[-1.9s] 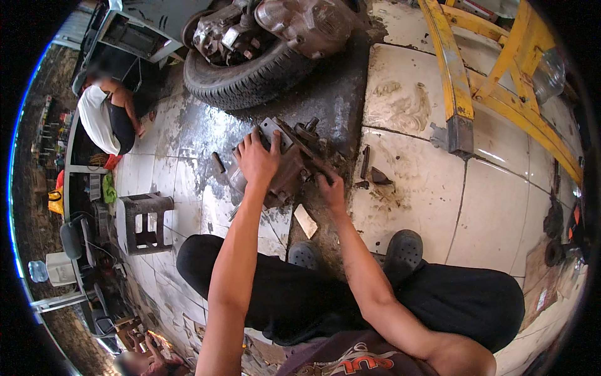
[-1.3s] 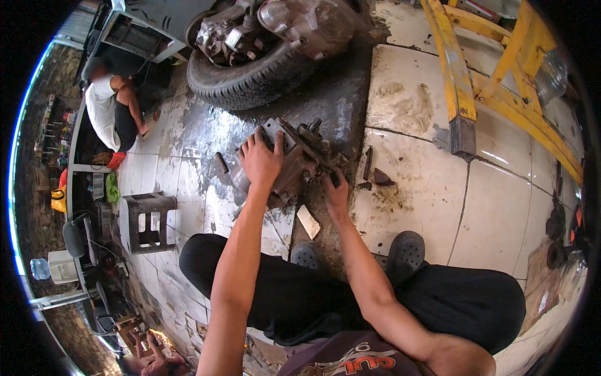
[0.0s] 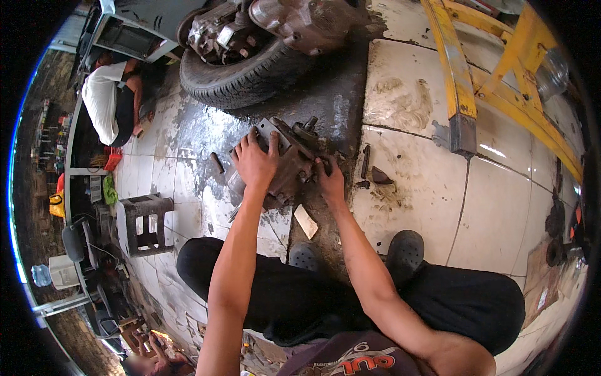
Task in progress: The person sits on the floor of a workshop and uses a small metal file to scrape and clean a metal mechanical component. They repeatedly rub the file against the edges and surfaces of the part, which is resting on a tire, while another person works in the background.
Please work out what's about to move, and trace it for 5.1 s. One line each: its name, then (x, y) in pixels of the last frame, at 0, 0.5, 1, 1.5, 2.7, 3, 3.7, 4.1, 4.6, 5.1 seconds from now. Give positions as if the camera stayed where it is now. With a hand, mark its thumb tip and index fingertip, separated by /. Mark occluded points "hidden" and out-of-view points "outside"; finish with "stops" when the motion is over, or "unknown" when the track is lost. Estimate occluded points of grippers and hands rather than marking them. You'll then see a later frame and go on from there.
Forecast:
small flat metal file: (326, 166) (381, 165) (385, 166) (384, 168) (333, 166) stops
left hand: (274, 135)/(250, 129) (317, 179)/(318, 158) (325, 191)/(328, 176) (330, 193)/(331, 181) (274, 137)/(250, 125) (278, 134)/(256, 128) (274, 137)/(252, 132) stops
right hand: (317, 159)/(323, 156) (373, 158)/(371, 159) (378, 158)/(375, 160) (377, 161)/(373, 166) (325, 162)/(331, 158) (328, 160)/(331, 157) (324, 163)/(329, 158) (326, 165)/(328, 160) (327, 163)/(328, 155) (327, 163)/(329, 155)

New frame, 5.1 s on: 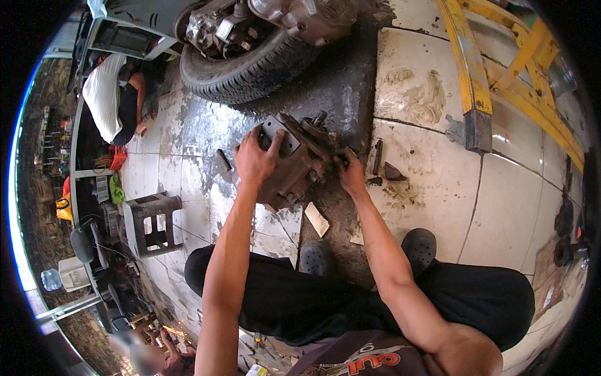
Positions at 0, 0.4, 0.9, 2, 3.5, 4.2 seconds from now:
small flat metal file: (343, 159) (339, 160) (341, 156) (346, 155) (323, 177) (322, 176)
left hand: (282, 133)/(259, 130) (281, 135)/(259, 132) (283, 133)/(259, 130) (284, 131)/(261, 126) (291, 150)/(264, 132) (294, 153)/(271, 138)
right hand: (336, 158)/(338, 150) (333, 160)/(334, 150) (334, 154)/(335, 149) (337, 153)/(338, 148) (323, 195)/(324, 166) (331, 197)/(327, 178)

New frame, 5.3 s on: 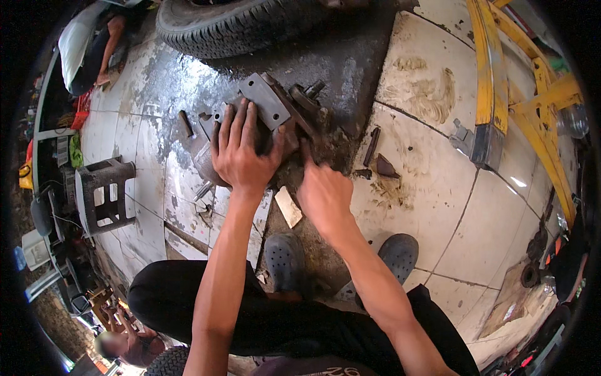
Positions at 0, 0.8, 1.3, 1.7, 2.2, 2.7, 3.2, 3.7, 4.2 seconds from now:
small flat metal file: (305, 153) (306, 158) (320, 176) (345, 122) (300, 138) (315, 150) (314, 161) (318, 166) (320, 146)
left hand: (275, 126)/(252, 103) (277, 127)/(252, 105) (278, 126)/(254, 105) (254, 122)/(260, 130) (285, 132)/(285, 126) (300, 131)/(302, 130) (301, 137)/(299, 134) (314, 149)/(306, 135) (295, 137)/(296, 127)
right hand: (311, 181)/(309, 142) (307, 188)/(310, 154) (321, 193)/(315, 162) (369, 134)/(334, 113) (318, 149)/(299, 126) (324, 153)/(310, 131) (318, 148)/(319, 130) (314, 151)/(318, 137) (331, 133)/(336, 115)

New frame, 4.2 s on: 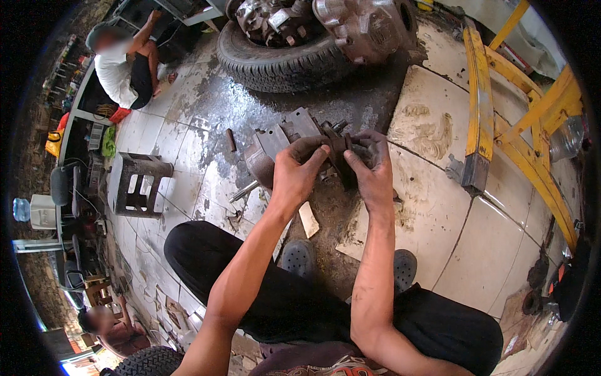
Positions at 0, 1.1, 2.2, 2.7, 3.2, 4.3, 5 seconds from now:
small flat metal file: (340, 158) (325, 178) (325, 174) (328, 177) (329, 173) (349, 170) (335, 179)
left hand: (325, 149)/(325, 145) (283, 138)/(260, 127) stops
right hand: (348, 149)/(352, 138) (322, 189)/(326, 166) (329, 193)/(326, 163) (331, 193)/(328, 162) (332, 197)/(329, 163) (345, 175)/(346, 160) (333, 182)/(334, 169)

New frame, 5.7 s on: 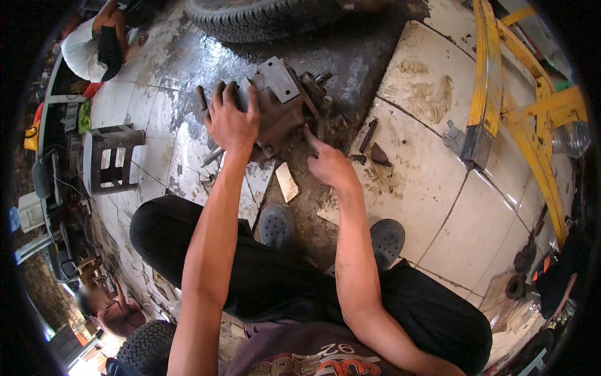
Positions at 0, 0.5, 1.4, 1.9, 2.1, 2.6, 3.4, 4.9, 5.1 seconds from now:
small flat metal file: (311, 143) (312, 142) (310, 129) (349, 127) (332, 132) (313, 127) (326, 134) (316, 138) (322, 136)
right hand: (312, 161)/(307, 127) (314, 157)/(308, 122) (311, 153)/(312, 117) (346, 139)/(336, 117) (331, 145)/(322, 123) (318, 152)/(311, 120) (320, 134)/(321, 121) (309, 141)/(318, 122) (316, 136)/(322, 122)

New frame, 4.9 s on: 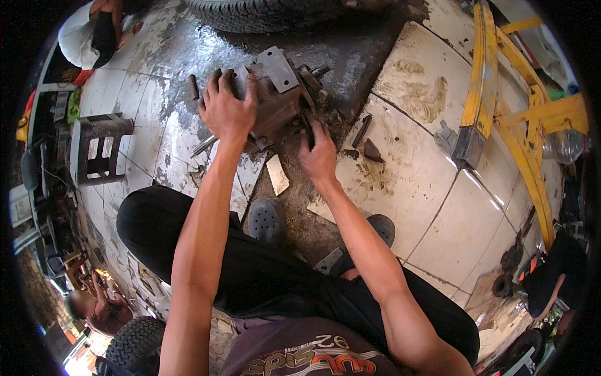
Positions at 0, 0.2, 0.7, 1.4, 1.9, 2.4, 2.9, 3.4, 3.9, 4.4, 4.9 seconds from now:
small flat metal file: (309, 132) (315, 130) (311, 127) (307, 125) (305, 121) (306, 114) (310, 113) (308, 122) (313, 126) (327, 125) (310, 123)
right hand: (302, 134)/(311, 116) (309, 130)/(315, 116) (304, 125)/(309, 118) (302, 125)/(308, 120) (301, 121)/(306, 122) (302, 117)/(306, 120) (303, 115)/(307, 117) (304, 119)/(310, 113) (307, 139)/(312, 115) (323, 132)/(322, 120) (312, 134)/(311, 115)

